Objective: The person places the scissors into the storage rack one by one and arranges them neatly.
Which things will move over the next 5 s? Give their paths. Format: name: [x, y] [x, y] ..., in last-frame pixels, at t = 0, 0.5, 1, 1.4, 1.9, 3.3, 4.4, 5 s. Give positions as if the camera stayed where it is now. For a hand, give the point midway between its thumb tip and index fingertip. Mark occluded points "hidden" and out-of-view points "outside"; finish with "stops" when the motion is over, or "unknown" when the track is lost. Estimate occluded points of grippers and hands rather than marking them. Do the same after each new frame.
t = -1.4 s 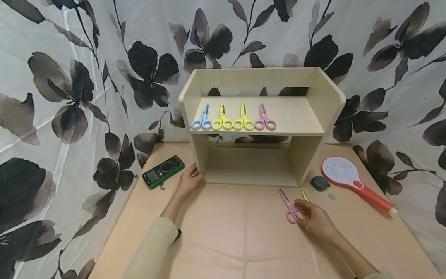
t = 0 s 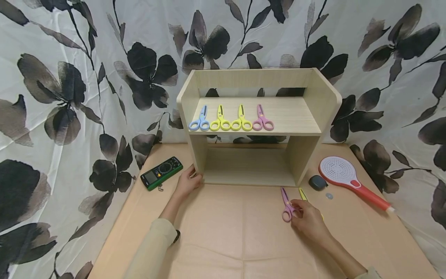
pink scissors: [288, 205] [287, 206] [289, 204] [293, 194] [291, 158] [282, 118] stops
right hand: [292, 211] [292, 212] [293, 212] [296, 204] [295, 170] [284, 122] [285, 125] [302, 139]

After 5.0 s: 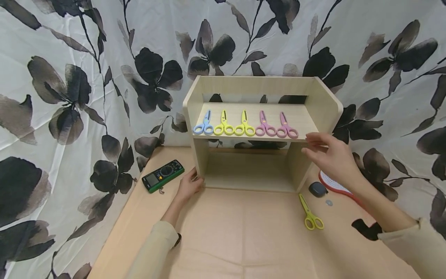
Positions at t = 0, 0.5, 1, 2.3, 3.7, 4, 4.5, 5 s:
yellow scissors: [309, 214] [309, 214] [309, 214] [309, 211] [314, 201] [315, 189] [312, 147] [309, 128]
right hand: [304, 145] [314, 191] [315, 217] [314, 220] [322, 209] [323, 199] [322, 157] [315, 134]

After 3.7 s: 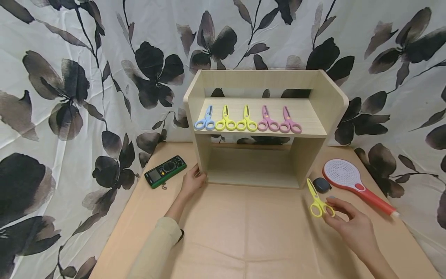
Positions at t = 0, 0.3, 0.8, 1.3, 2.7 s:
yellow scissors: [317, 200] [318, 188] [316, 144] [315, 124] hidden
right hand: [326, 207] [327, 197] [326, 154] [320, 130] unknown

